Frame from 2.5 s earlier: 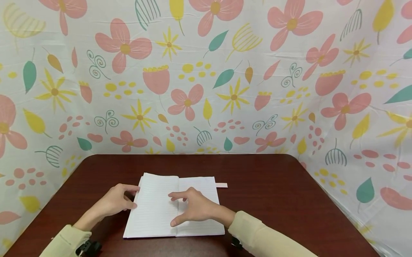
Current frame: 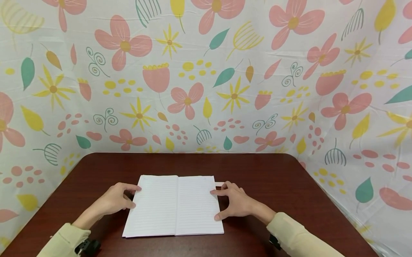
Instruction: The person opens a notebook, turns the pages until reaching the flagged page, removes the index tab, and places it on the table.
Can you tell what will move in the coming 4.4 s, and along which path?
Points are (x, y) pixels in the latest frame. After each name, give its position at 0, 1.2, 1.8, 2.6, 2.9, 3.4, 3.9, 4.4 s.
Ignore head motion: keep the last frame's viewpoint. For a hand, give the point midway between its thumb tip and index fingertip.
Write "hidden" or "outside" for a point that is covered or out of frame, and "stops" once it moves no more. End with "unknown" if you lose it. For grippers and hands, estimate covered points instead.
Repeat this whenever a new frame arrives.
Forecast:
right hand: (219, 204) (214, 205) (209, 204) (205, 203) (201, 203) (195, 202) (189, 201) (186, 198)

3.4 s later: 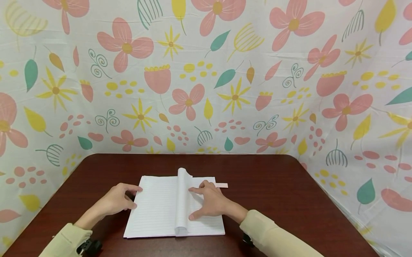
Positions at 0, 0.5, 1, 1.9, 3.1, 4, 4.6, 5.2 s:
right hand: (196, 203) (190, 202) (187, 199) (185, 198) (179, 210) (177, 211) (182, 208) (207, 200)

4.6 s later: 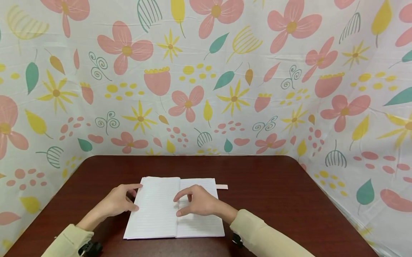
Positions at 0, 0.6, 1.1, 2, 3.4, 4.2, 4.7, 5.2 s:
right hand: (182, 209) (207, 201) (217, 202) (221, 205) (220, 205) (213, 205) (207, 205) (202, 204)

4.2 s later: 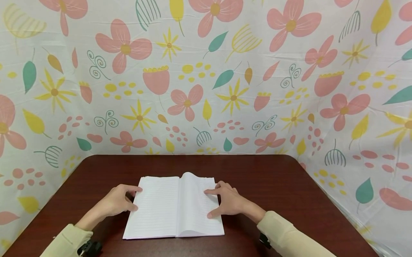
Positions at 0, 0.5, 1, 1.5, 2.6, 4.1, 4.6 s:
right hand: (212, 204) (206, 204) (201, 203) (199, 202) (192, 198) (182, 197) (178, 202)

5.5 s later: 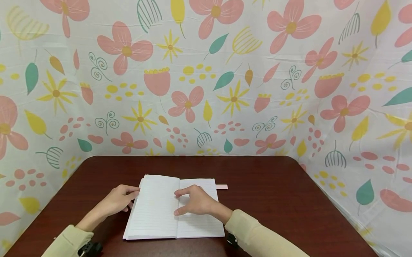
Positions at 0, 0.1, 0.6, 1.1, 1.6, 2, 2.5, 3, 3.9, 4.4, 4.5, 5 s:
right hand: (180, 204) (180, 205) (181, 204) (199, 199) (217, 202) (221, 205) (222, 206) (221, 207) (220, 207) (217, 207) stops

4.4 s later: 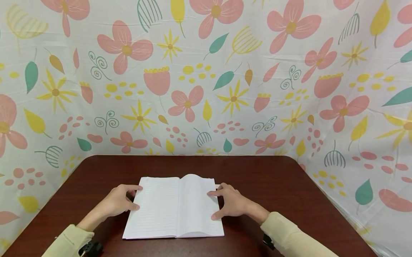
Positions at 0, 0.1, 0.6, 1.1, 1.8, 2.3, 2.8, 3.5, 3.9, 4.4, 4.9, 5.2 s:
right hand: (216, 206) (216, 206) (213, 205) (210, 205) (203, 204) (198, 204) (194, 202) (188, 198) (184, 199) (182, 200) stops

